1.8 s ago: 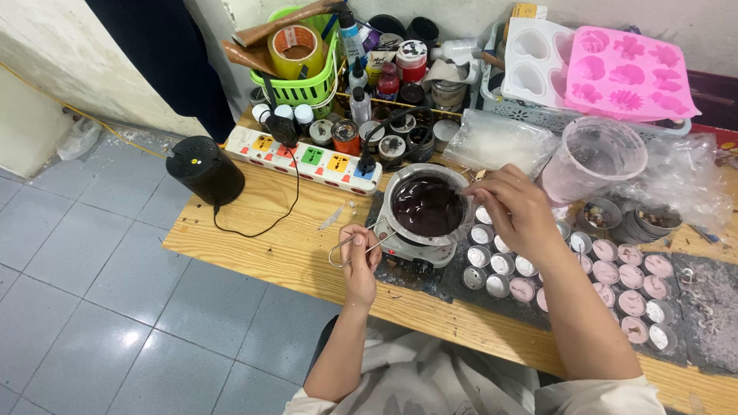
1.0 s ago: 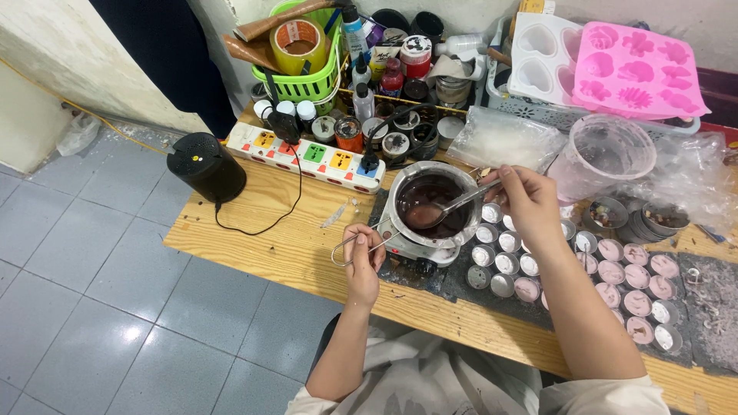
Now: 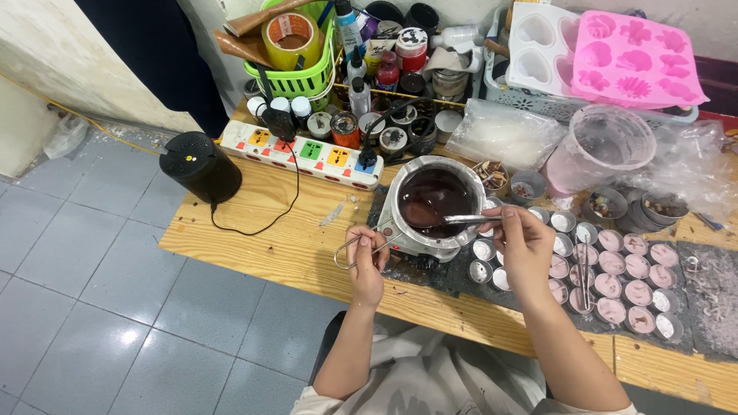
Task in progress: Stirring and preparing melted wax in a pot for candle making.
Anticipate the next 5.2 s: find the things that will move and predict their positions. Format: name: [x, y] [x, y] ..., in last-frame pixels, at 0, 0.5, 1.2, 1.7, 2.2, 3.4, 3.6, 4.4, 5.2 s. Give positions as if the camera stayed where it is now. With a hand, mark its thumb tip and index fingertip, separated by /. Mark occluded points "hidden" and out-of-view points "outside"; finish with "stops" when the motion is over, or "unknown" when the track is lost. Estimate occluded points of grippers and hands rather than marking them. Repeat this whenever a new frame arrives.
metal spoon: [459, 219] [475, 204] [475, 209] [462, 219] [473, 220] [482, 198] [474, 215] [468, 220] [469, 221]
right hand: [506, 210]/[488, 213] [498, 221]/[492, 218] [524, 214]/[508, 215] [501, 219]/[484, 219] [496, 217]/[486, 211] [516, 209]/[503, 205] [513, 212]/[499, 217] [527, 205]/[505, 213] [527, 207]/[503, 215]

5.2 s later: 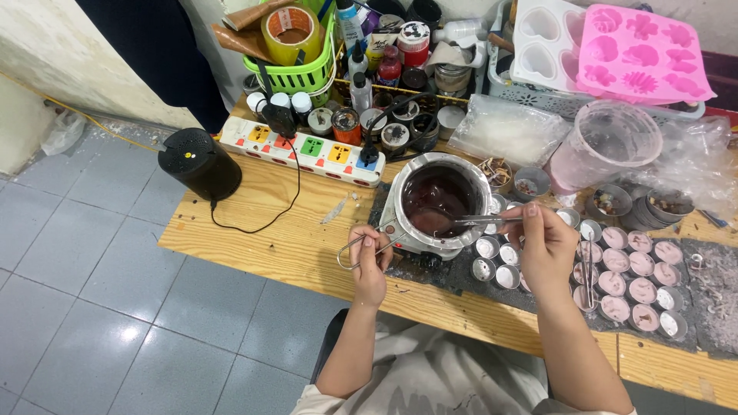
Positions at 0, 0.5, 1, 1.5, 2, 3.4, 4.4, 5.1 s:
metal melting pot with wire handle: [442, 202] [440, 201] [435, 195] [436, 194] [435, 194] [428, 193] stops
metal spoon: [470, 220] [467, 215] [472, 216] [475, 210] [472, 213] [460, 238] [476, 199] [476, 199]
metal tweezers: [588, 272] [588, 272] [588, 272] [588, 272] [588, 272] hidden [656, 318] outside
left hand: [369, 236]/[376, 238] [368, 236]/[376, 238] [372, 237]/[378, 237] [376, 238]/[380, 238] [378, 240]/[380, 240] [393, 248]/[391, 245] stops
right hand: [531, 206]/[506, 214] [532, 215]/[509, 220] [552, 230]/[526, 230] [550, 227]/[526, 229] [499, 212]/[492, 198] [480, 256]/[482, 244] [620, 277]/[622, 274] outside

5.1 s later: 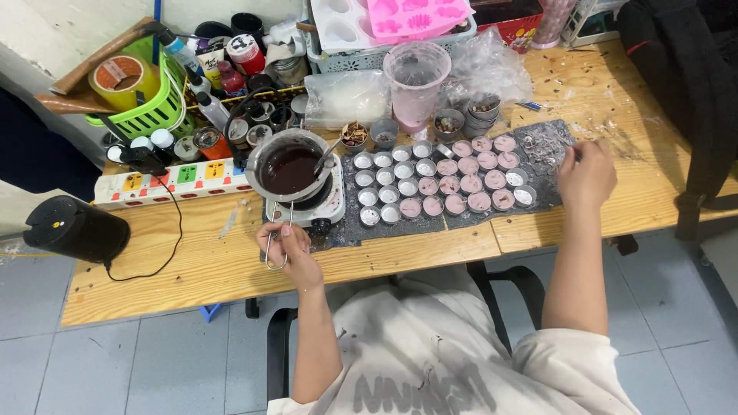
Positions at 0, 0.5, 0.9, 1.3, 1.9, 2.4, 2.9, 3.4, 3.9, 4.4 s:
metal tweezers: [566, 145] [554, 143] [475, 157] [466, 152] [453, 177] [447, 181] [430, 159] [285, 177] [395, 165] [459, 159]
pink wax disc: [428, 186] [428, 186] [428, 186] [428, 186] [428, 186] [427, 187] [373, 180] [294, 172] [289, 177] [289, 177]
left hand: [285, 226]/[282, 226] [284, 224]/[282, 224] [286, 224]/[283, 225] [285, 225]/[282, 225] [283, 228]/[281, 228] [281, 230]/[279, 230] [284, 227]/[281, 225] [281, 228]/[280, 230] [263, 232]/[271, 233] [261, 230]/[270, 232]
right hand: [569, 149]/[572, 153] [555, 150]/[563, 152] [474, 159]/[482, 155] [471, 156]/[476, 147] [444, 175]/[449, 174] [441, 182]/[445, 175] [429, 151]/[438, 147] [310, 165]/[305, 156] [396, 170]/[402, 163] [459, 153]/[469, 144]

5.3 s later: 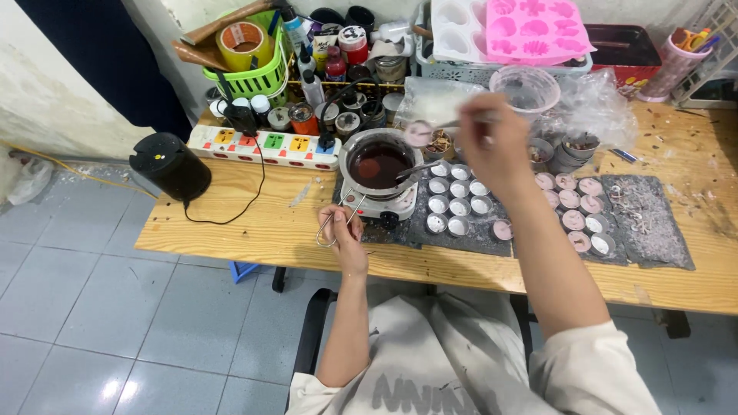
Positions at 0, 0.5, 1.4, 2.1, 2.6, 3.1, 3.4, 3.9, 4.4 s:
metal tweezers: [465, 120] [396, 144] [419, 164] [420, 161] [425, 154] [413, 154] [413, 151] [427, 152] [439, 154]
pink wax disc: [417, 134] [385, 158] [392, 159] stops
left hand: [337, 212]/[343, 214] [338, 212]/[343, 215] [338, 212]/[346, 213] [340, 211]/[347, 213] [333, 205]/[340, 206] [331, 201]/[337, 203] [330, 201]/[337, 202] [327, 204]/[333, 204] [325, 202]/[330, 203]
right hand: [461, 115]/[469, 107] [395, 147]/[400, 137] [427, 158]/[421, 151] [426, 164]/[423, 157] [439, 147]/[433, 141] [423, 150]/[418, 144] [438, 152]/[424, 144] [471, 149]/[455, 142] [476, 149]/[464, 141]

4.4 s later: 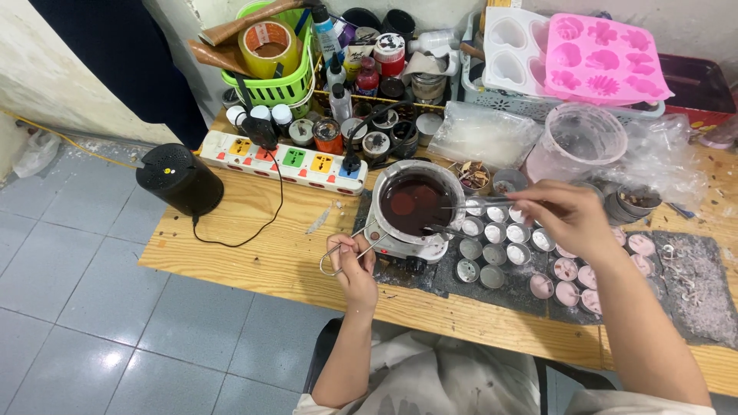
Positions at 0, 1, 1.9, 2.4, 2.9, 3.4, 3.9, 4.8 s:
metal spoon: [450, 231] [450, 231] [450, 231] [450, 231] [450, 231] [450, 231] [450, 231] [440, 219]
metal tweezers: [480, 204] [486, 196] [468, 193] [476, 195] [503, 184] [532, 213] [513, 233] hidden
right hand: [524, 206]/[512, 195] [528, 198]/[519, 193] [510, 202]/[495, 192] [520, 207]/[504, 195] [519, 197]/[516, 183] [550, 217]/[547, 207] [532, 250]/[537, 241] [447, 205]/[445, 197]

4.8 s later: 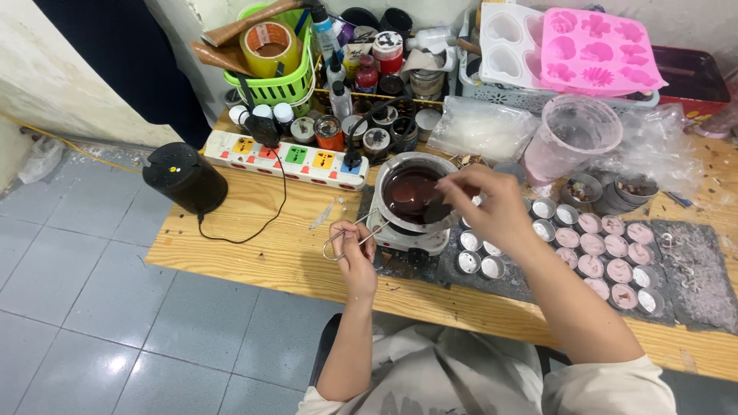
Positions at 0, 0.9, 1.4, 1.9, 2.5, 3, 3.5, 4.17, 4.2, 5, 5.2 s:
metal spoon: [438, 205] [448, 179] [483, 167] [490, 173] [448, 197] [498, 174] [489, 198] [495, 199] [495, 200] [485, 206] [479, 209]
left hand: [351, 231]/[357, 231] [347, 227]/[352, 228] [350, 233]/[351, 231] [355, 233]/[357, 233] [354, 236]/[359, 237] [358, 237]/[360, 237] [360, 239]/[362, 237] stops
right hand: [445, 191]/[442, 184] [490, 188]/[471, 177] [534, 179]/[526, 177] [547, 187]/[535, 185] [481, 210]/[468, 197] [545, 193]/[535, 188] [537, 231]/[529, 230] [539, 241]/[532, 238] [538, 242]/[531, 240] [528, 253]/[520, 246] [521, 252]/[514, 244]

